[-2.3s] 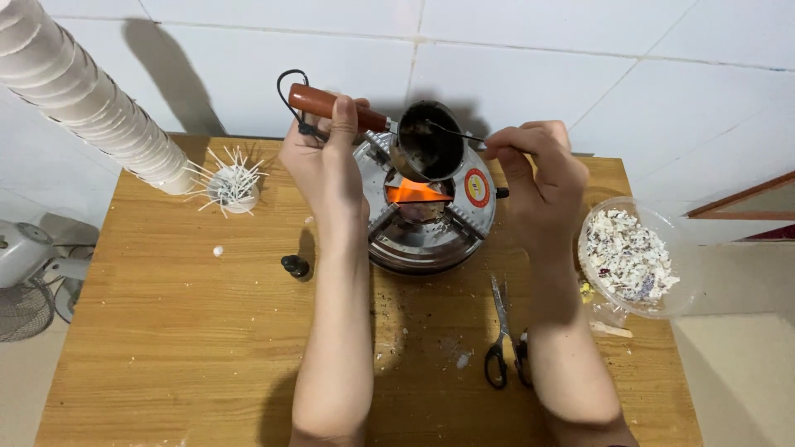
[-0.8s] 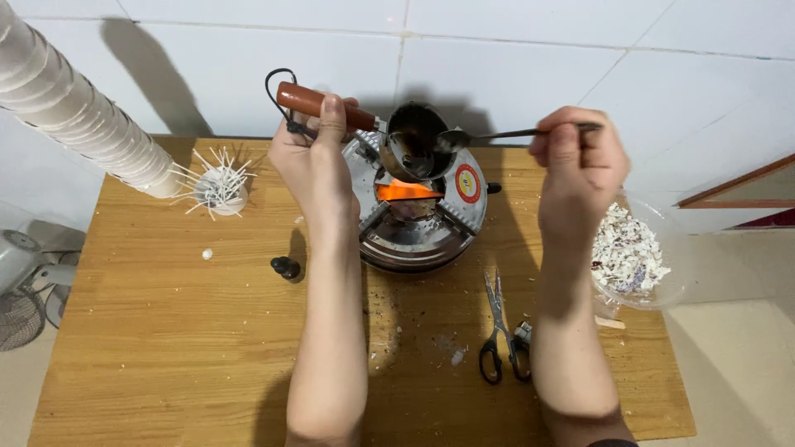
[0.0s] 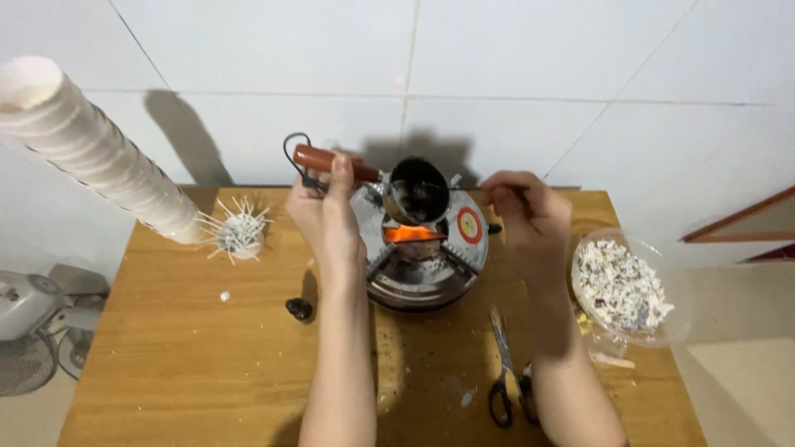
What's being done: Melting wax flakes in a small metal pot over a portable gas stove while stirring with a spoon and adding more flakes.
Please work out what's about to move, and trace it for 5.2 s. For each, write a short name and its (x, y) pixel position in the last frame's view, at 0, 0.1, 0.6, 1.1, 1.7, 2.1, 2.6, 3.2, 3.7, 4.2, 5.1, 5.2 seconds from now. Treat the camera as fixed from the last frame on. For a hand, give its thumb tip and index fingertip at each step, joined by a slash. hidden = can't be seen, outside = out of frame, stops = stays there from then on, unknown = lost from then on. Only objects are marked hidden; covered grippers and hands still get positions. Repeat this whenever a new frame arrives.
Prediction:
long metal spoon: (467, 189) (466, 188) (463, 188) (463, 190) (461, 190) (462, 206) (458, 204) (461, 196) (460, 190) (469, 188) (471, 194) (466, 194)
right hand: (498, 182)/(484, 189) (500, 181)/(486, 187) (496, 183)/(480, 190) (492, 183)/(480, 192) (489, 189)/(478, 197) (491, 196)/(478, 204) (491, 191)/(475, 202) (487, 192)/(476, 196) (489, 183)/(470, 195) (494, 185)/(481, 191) (508, 179)/(490, 187) (504, 181)/(489, 183)

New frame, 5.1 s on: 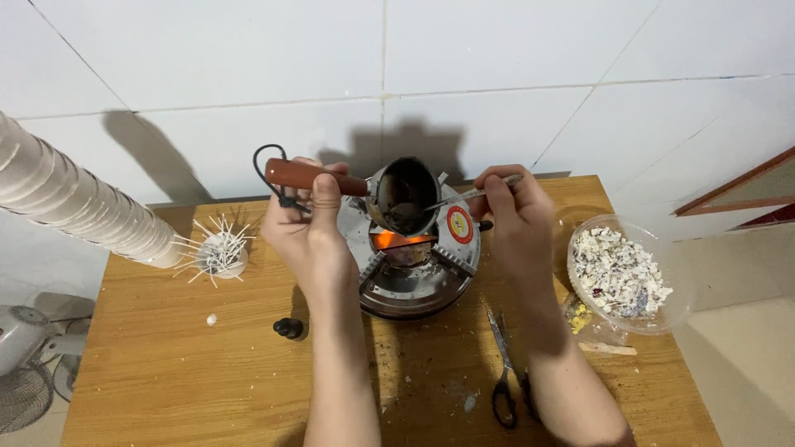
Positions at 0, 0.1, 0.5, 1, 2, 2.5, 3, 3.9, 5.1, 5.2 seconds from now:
small metal pot with wooden handle: (402, 196) (402, 193) (407, 195) (411, 178) (372, 176) (367, 175) (369, 177) (401, 175) (403, 187) (401, 187)
long metal spoon: (456, 199) (451, 197) (471, 182) (472, 169) (415, 119) (415, 119) (415, 119) (432, 126) (422, 162) (433, 168)
left hand: (325, 171)/(324, 168) (319, 172)/(319, 169) (313, 173)/(313, 168) (309, 176)/(303, 175) (246, 187)/(245, 193) (241, 190)/(240, 196) (241, 193)/(236, 196) (294, 184)/(280, 176) stops
right hand: (494, 180)/(475, 189) (490, 181)/(474, 185) (517, 185)/(494, 185) (513, 176)/(497, 177) (502, 229)/(492, 209) (491, 226)/(480, 214) (492, 225)/(476, 216) (449, 91)/(433, 108) (438, 124)/(428, 157) (444, 126)/(435, 160)

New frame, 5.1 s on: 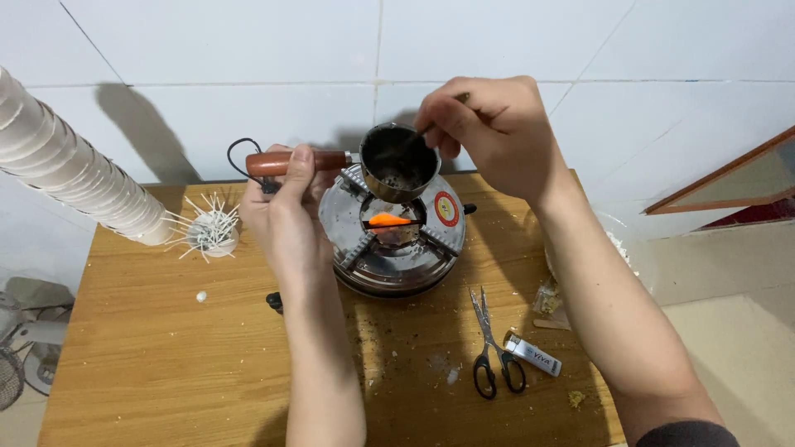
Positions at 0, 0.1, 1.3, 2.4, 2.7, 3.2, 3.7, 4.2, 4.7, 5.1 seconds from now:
small metal pot with wooden handle: (399, 161) (397, 162) (400, 160) (404, 160) (402, 158) (409, 157) (407, 161) (396, 149) stops
long metal spoon: (419, 134) (429, 139) (433, 135) (426, 123) (444, 127) (442, 121) (437, 134) (453, 135) (467, 98) (485, 64)
left hand: (302, 152)/(288, 150) (300, 152)/(285, 150) (311, 150)/(302, 149) (314, 147)/(303, 148) (308, 149)/(302, 149) (311, 149)/(302, 145) (310, 152)/(301, 150) (306, 151)/(307, 161) (307, 151)/(295, 154) (303, 151)/(297, 153)
right hand: (436, 96)/(425, 128) (441, 98)/(431, 132) (452, 103)/(440, 133) (446, 97)/(430, 113) (460, 89)/(452, 122) (467, 91)/(454, 110) (458, 103)/(442, 133) (484, 84)/(469, 119) (525, 57)/(499, 79) (560, 29)/(521, 48)

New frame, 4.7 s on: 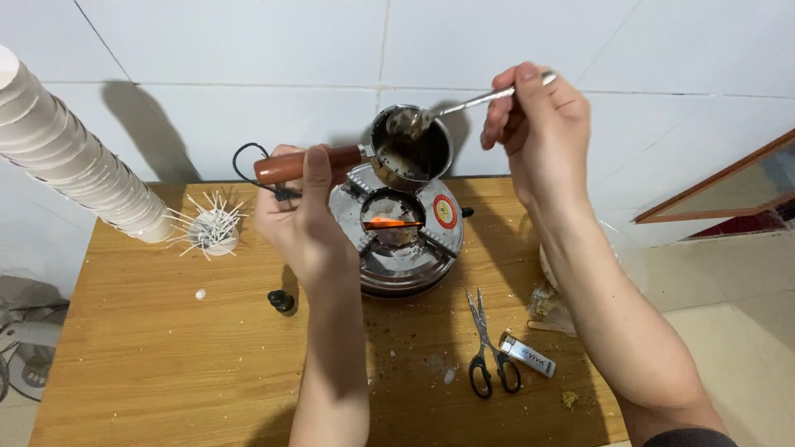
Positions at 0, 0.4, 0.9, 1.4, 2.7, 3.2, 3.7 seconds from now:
small metal pot with wooden handle: (410, 147) (407, 147) (394, 150) (397, 147) (413, 168) (418, 179) (421, 188)
long metal spoon: (470, 103) (489, 71) (425, 127) (429, 130) (468, 140) (463, 140) (459, 144)
left hand: (317, 150)/(304, 153) (313, 149)/(306, 152) (304, 150)/(303, 152) (307, 148)/(300, 156) (320, 150)/(313, 157) (329, 150)/(328, 157) (332, 151)/(325, 158)
right hand: (525, 66)/(500, 86) (561, 40)/(523, 57) (439, 108)/(426, 117) (451, 103)/(438, 123) (488, 93)/(479, 127) (485, 91)/(478, 124) (477, 94)/(464, 127)

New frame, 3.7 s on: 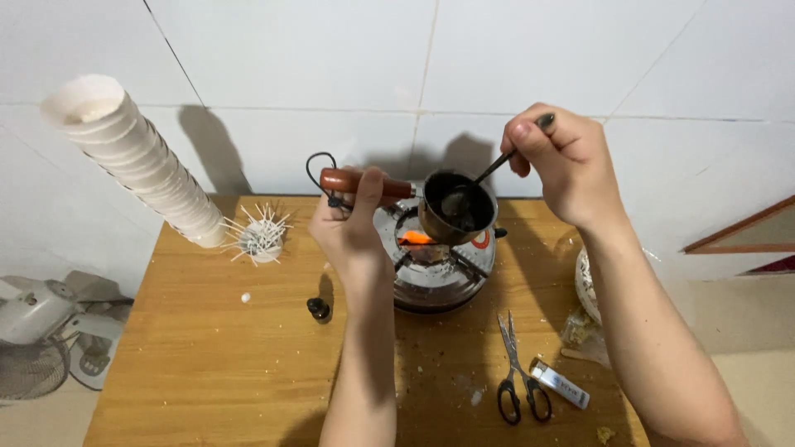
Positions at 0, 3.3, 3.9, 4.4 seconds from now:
long metal spoon: (493, 168) (489, 177) (489, 177) (504, 182)

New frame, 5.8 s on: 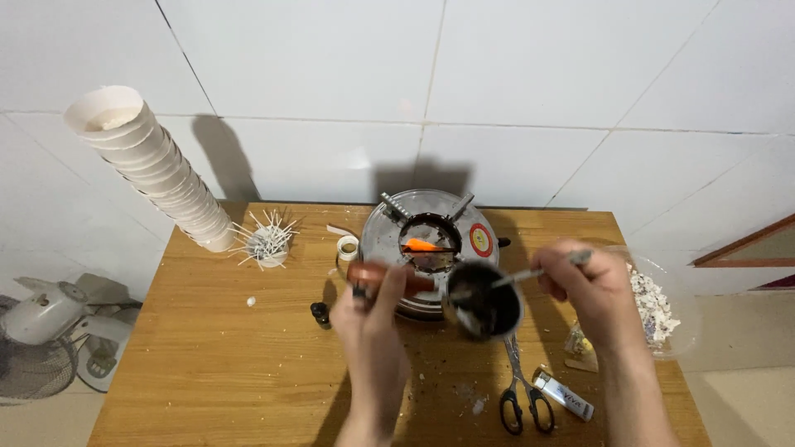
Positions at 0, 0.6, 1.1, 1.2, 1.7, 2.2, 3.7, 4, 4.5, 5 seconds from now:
small metal pot with wooden handle: (481, 300) (477, 386) (469, 382) (471, 383) (465, 385) (462, 374) (465, 395) stops
long metal spoon: (515, 278) (501, 360) (488, 358) (487, 362) (489, 372) stops
left hand: (402, 272)/(413, 278) (411, 382)/(408, 381) (411, 385)/(402, 379) (411, 383)/(399, 376) (404, 389)/(377, 374) (398, 395)/(362, 379) (424, 438)/outside (345, 413)/(338, 406) (408, 416)/outside (416, 397)/(420, 435)
right hand: (544, 256)/(534, 278) (511, 348)/(501, 354) (504, 348)/(503, 347) (501, 349)/(500, 346) (525, 346)/(521, 327) outside/(441, 435) (636, 331)/(626, 344) (618, 396)/(603, 366) (661, 377)/(631, 396) (739, 433)/outside

